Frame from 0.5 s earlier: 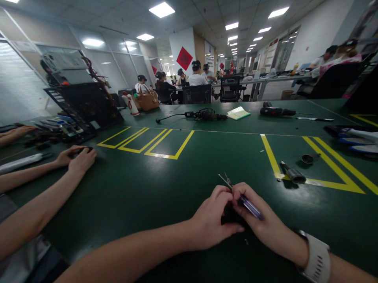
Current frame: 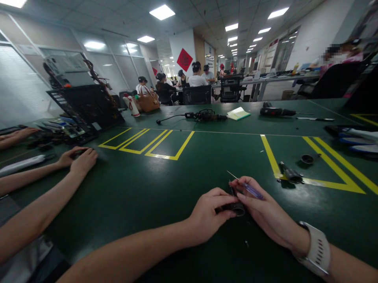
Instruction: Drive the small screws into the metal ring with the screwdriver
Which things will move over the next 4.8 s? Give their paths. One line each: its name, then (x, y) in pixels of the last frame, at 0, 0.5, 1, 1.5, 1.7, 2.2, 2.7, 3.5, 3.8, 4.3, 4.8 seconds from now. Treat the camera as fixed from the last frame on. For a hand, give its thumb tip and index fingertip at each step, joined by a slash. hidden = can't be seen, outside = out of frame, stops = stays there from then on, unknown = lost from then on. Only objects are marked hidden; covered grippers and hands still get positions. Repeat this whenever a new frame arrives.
purple-handled screwdriver: (246, 186) (272, 166) (278, 167) (292, 183) (296, 205) (284, 212) (283, 214) (271, 245) (268, 247) (286, 222) (272, 220)
metal ring sleeve with shaft: (236, 207) (237, 210) (242, 217) (237, 211) (234, 203) (223, 184) (226, 191) (235, 208) (234, 211) (226, 201) (222, 193)
left hand: (234, 216)/(242, 204) (234, 222)/(245, 213) (239, 238)/(250, 238) (233, 232)/(246, 233) (229, 221)/(241, 224) (221, 185)/(219, 175) (226, 193)/(225, 182) (241, 216)/(235, 203) (236, 216)/(233, 207) (230, 204)/(226, 194) (224, 197)/(220, 184)
right hand: (239, 192)/(239, 183) (264, 165)/(266, 163) (268, 164)/(269, 162) (278, 171)/(275, 184) (280, 184)/(286, 206) (267, 196)/(264, 216) (263, 202)/(265, 226) (266, 246)/(253, 241) (263, 248)/(252, 250) (269, 213)/(264, 231) (256, 211)/(255, 229)

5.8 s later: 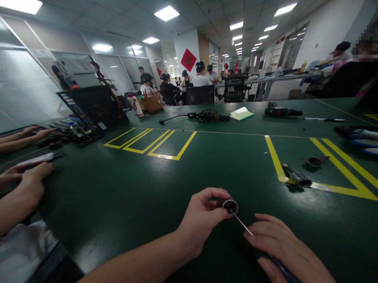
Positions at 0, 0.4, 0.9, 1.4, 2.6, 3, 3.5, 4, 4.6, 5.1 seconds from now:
purple-handled screwdriver: (265, 248) (257, 250) (256, 250) (292, 247) (292, 237) (274, 250) (271, 254) (271, 257) (266, 260) (265, 260)
metal ring sleeve with shaft: (230, 207) (232, 209) (230, 211) (225, 208) (231, 207) (236, 216) (237, 221) (235, 219) stops
small screw: (248, 249) (248, 249) (248, 249) (248, 249) (245, 237) hidden hidden hidden hidden hidden
left hand: (236, 215)/(230, 199) (236, 219)/(231, 206) (230, 217)/(227, 209) (227, 209)/(223, 202) (234, 214)/(232, 199) (240, 220)/(240, 206) (238, 223)/(242, 213) (235, 219)/(240, 214) (232, 218)/(240, 214) (230, 218)/(237, 214)
right hand: (260, 253)/(246, 245) (254, 249)/(244, 247) (251, 251)/(241, 246) (270, 227)/(276, 258) (273, 219)/(271, 247) (264, 247)/(256, 244) (264, 254)/(260, 260) (265, 253)/(256, 260) (261, 255)/(250, 260) (263, 253)/(249, 259)

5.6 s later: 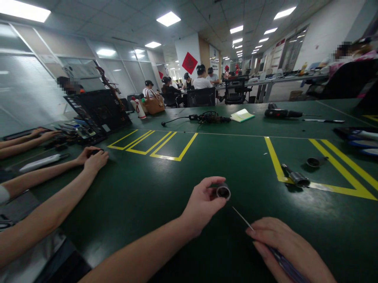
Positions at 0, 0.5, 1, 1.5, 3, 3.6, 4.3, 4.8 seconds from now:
purple-handled screwdriver: (266, 242) (284, 228) (249, 187) (244, 191) stops
metal ring sleeve with shaft: (223, 193) (206, 169) (217, 177) (220, 184) stops
left hand: (225, 201)/(225, 183) (212, 177)/(208, 166) (230, 182)/(222, 180) (227, 184)/(222, 185) stops
right hand: (260, 244)/(248, 238) (264, 222)/(261, 229) (247, 180)/(239, 188) (238, 187)/(233, 195) (244, 183)/(238, 191) (242, 185)/(236, 196) stops

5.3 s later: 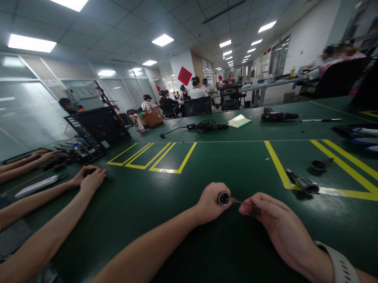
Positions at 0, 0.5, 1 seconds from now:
right hand: (250, 197)/(246, 206) (249, 199)/(244, 210) (247, 201)/(242, 214)

